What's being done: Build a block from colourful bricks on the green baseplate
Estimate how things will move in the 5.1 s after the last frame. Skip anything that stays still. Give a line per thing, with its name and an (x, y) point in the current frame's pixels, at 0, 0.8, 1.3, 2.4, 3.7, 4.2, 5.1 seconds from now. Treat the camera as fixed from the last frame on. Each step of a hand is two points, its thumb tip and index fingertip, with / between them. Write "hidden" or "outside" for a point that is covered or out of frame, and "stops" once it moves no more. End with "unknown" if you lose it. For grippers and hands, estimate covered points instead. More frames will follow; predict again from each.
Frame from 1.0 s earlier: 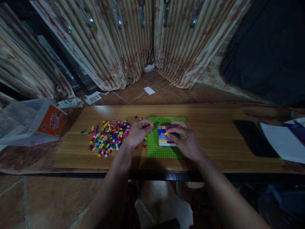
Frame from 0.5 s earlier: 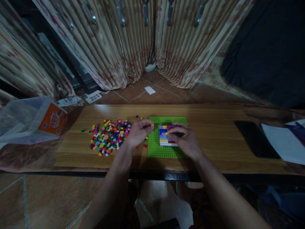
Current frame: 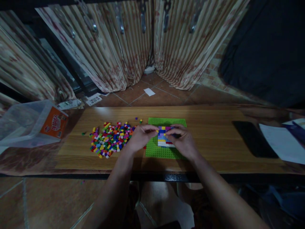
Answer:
left hand: (158, 133)/(159, 132) (161, 136)/(162, 136) (159, 137)/(161, 134) (128, 136)/(135, 133) (161, 136)/(164, 136) (164, 137)/(167, 137) (161, 137)/(165, 135)
right hand: (166, 135)/(165, 134) (165, 133)/(164, 130) (163, 134)/(163, 129) (168, 129)/(168, 127) (171, 128)/(169, 126) (170, 128)/(168, 126) (166, 134)/(164, 128)

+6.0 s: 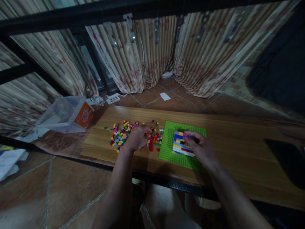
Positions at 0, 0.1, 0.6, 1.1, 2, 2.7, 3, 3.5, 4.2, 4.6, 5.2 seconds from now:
small black brick: hidden hidden hidden hidden hidden (179, 133) (188, 137) (183, 141) (183, 142) (186, 143) (186, 143)
left hand: (146, 135)/(152, 134) (146, 133)/(152, 132) (151, 132)/(153, 130) (151, 132)/(154, 132) (151, 132)/(154, 131) (178, 137)/(180, 132) (187, 140)/(190, 129) (172, 134)/(174, 130) (175, 138)/(177, 134) (178, 139)/(178, 135) (178, 140)/(178, 136)
right hand: (184, 136)/(184, 134) (184, 136)/(183, 134) (184, 136)/(183, 134) (184, 136)/(183, 135) (184, 137)/(182, 135) (188, 135)/(184, 132) (192, 139)/(188, 136) (191, 141)/(187, 141) (187, 142)/(186, 145) (197, 140)/(191, 139) (189, 138)/(191, 132)

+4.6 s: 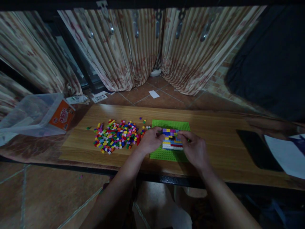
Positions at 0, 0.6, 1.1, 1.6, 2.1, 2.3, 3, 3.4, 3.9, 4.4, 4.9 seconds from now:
long red brick: hidden hidden hidden hidden hidden (142, 141) (162, 140) (160, 140) (164, 137) (167, 140) (167, 140)
left hand: (164, 136)/(164, 131) (164, 136)/(165, 132) (160, 136)/(161, 131) (139, 145)/(135, 143) (138, 146)/(137, 145) (145, 145)/(145, 147) (163, 145)/(162, 145) (160, 145)/(161, 146) (166, 141)/(166, 135) (162, 141)/(164, 141) (161, 140)/(164, 141)
right hand: (180, 135)/(176, 135) (173, 133)/(176, 128) (173, 134)/(177, 128) (180, 131)/(183, 127) (182, 131)/(182, 128) (185, 130)/(185, 127) (185, 131)/(183, 128) (185, 131)/(182, 129) (168, 146)/(165, 143) (174, 141)/(170, 143) (175, 140)/(172, 142)

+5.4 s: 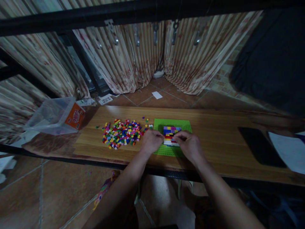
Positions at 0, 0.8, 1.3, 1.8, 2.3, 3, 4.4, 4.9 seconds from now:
small red brick: (147, 144) (147, 144) (149, 141) (162, 136) (164, 134) (166, 134) stops
left hand: (162, 137)/(165, 140) (143, 139)/(148, 139) (147, 144)/(150, 145) (161, 137)/(164, 137) (161, 136)/(165, 133) (163, 133)/(166, 129) (167, 132)/(166, 130) (140, 117)/(142, 121)
right hand: (174, 137)/(173, 140) (177, 134)/(177, 135) (177, 133)/(177, 135) (178, 134)/(176, 136) (177, 134)/(175, 136) (180, 133)/(178, 135) (185, 135)/(180, 130) (186, 133)/(182, 129)

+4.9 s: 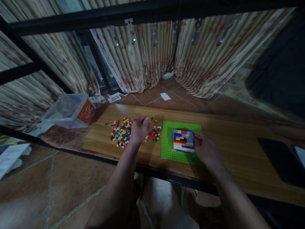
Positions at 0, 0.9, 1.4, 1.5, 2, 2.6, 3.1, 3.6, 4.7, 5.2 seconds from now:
small green brick: hidden hidden hidden (156, 130) (156, 125) (172, 130) (194, 132) (185, 137) (186, 136) (180, 136)
left hand: (150, 118)/(151, 121) (141, 121)/(142, 119) (141, 122)/(143, 120) (141, 122)/(143, 120) (158, 126)/(158, 126) (172, 129)/(170, 129) (171, 126)/(168, 127) (172, 127)/(170, 128) (177, 132)/(176, 131) (182, 135)/(181, 132)
right hand: (197, 138)/(193, 133) (164, 136)/(162, 133) (160, 133)/(155, 134) (160, 132)/(155, 133) (157, 128)/(157, 126) (173, 131)/(170, 129) (197, 133)/(193, 132) (189, 138)/(186, 139) (187, 137)/(186, 137) (183, 136)/(179, 135)

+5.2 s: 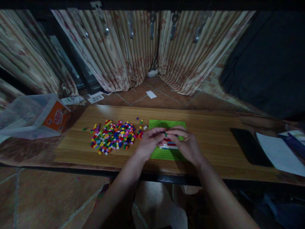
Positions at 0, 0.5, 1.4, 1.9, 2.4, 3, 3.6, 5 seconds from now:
small green brick: (166, 135) (177, 134) (173, 138) (172, 139) (172, 138) (172, 138) hidden hidden
small purple brick: hidden hidden hidden hidden hidden (150, 125) (170, 132) (161, 133)
left hand: (168, 135)/(167, 131) (158, 130)/(158, 128) (160, 131)/(159, 130) (160, 134)/(161, 132) (137, 127)/(142, 125) (151, 127)/(154, 127) (171, 137)/(173, 134) (159, 135)/(163, 132)
right hand: (168, 135)/(165, 135) (177, 135)/(176, 135) (172, 138)/(174, 138) (171, 138)/(173, 138) (184, 128)/(183, 132) (182, 128)/(180, 133) (171, 133)/(169, 134) (171, 139)/(173, 141)

